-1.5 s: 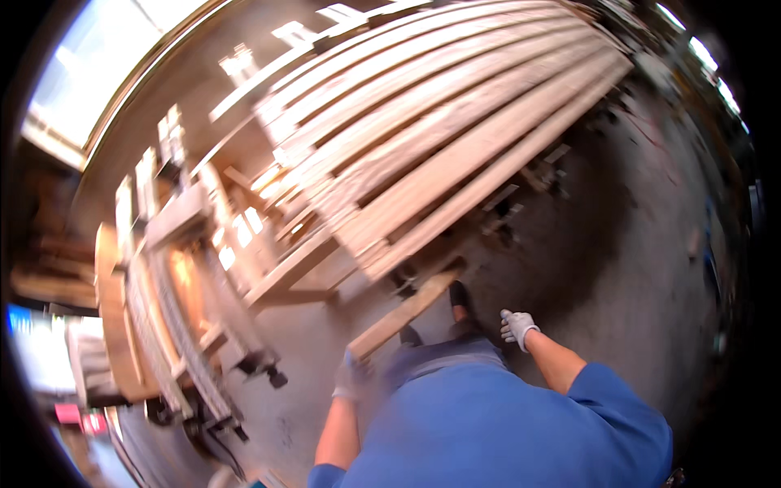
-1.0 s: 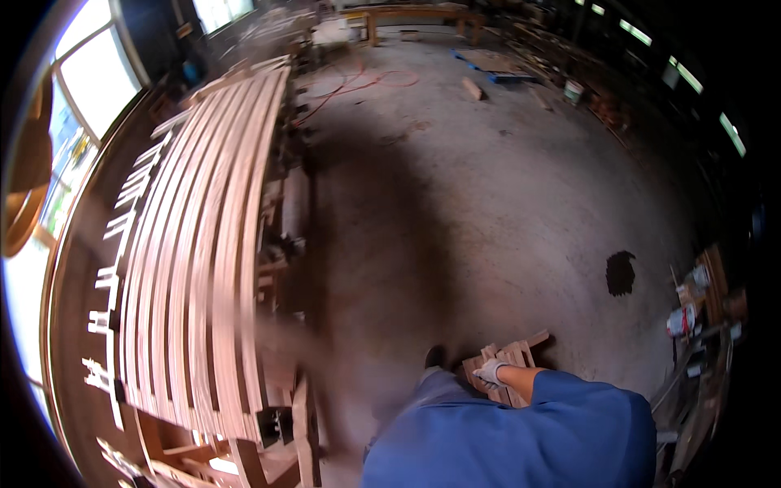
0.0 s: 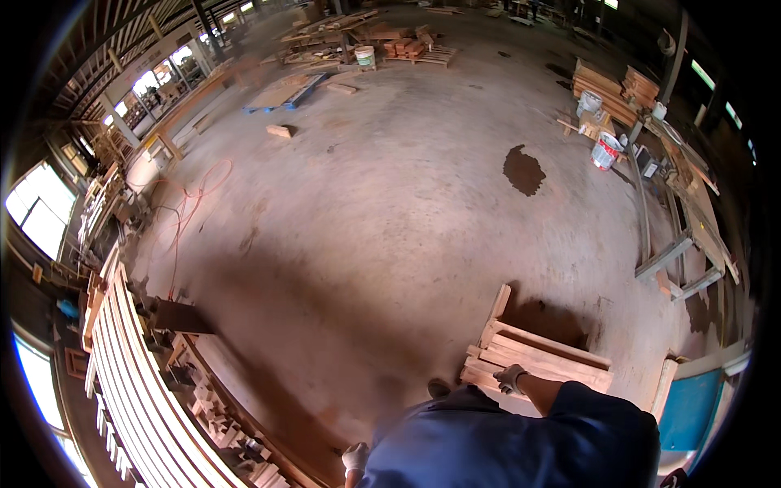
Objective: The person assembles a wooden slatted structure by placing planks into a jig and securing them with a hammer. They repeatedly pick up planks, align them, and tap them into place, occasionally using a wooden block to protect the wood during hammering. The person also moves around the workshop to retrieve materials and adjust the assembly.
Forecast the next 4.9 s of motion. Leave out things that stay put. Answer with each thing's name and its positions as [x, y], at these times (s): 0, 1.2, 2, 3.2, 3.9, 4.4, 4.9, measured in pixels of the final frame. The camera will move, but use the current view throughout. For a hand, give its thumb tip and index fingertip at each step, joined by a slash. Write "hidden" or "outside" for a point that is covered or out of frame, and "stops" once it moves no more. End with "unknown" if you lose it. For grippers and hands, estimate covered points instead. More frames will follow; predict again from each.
left hand: [363, 445]/[365, 448] [346, 397]/[341, 394] [353, 394]/[344, 395] [351, 395]/[353, 395] [350, 392]/[348, 386] [336, 360]/[337, 358] [349, 277]/[351, 279]
right hand: [493, 375]/[496, 383] [476, 427]/[474, 435] [479, 430]/[473, 437] [477, 427]/[472, 435] [479, 432]/[473, 440] [484, 407]/[479, 415] [468, 371]/[462, 380]

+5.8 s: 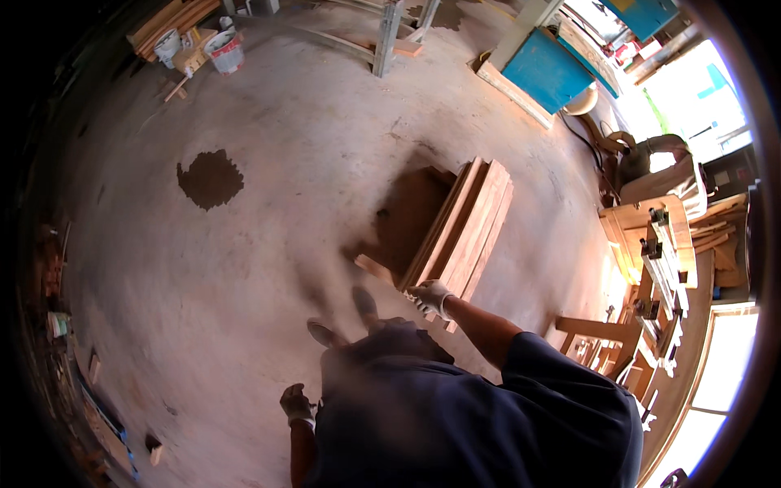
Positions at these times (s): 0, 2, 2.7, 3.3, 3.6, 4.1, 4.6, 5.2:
left hand: [299, 384]/[303, 384] [325, 407]/[326, 403] [329, 442]/[330, 441] [276, 439]/[277, 440] [266, 440]/[267, 440] [240, 440]/[241, 438] [217, 463]/[218, 461] [208, 464]/[213, 460]
right hand: [409, 290]/[414, 300] [373, 275]/[380, 280] [288, 325]/[302, 322] [205, 332]/[215, 327] [182, 335]/[187, 330] [180, 347]/[184, 340] [148, 379]/[151, 375] [130, 446]/[130, 444]

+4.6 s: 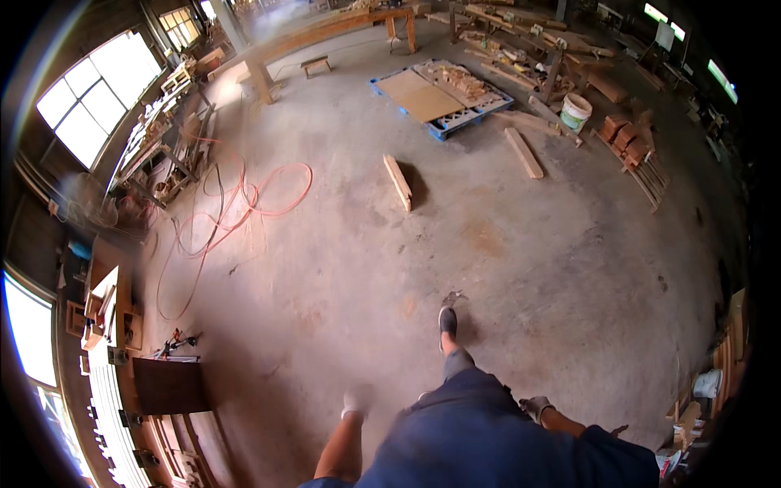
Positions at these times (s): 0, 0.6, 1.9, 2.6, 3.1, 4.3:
left hand: [370, 390]/[371, 387] [373, 369]/[373, 372] [301, 194]/[302, 202] [278, 134]/[280, 135] [304, 122]/[303, 123] [349, 93]/[347, 92]
right hand: [520, 401]/[519, 407] [443, 211]/[445, 215] [375, 119]/[376, 123] [365, 115]/[366, 121] [375, 119]/[373, 125] [347, 138]/[341, 141]

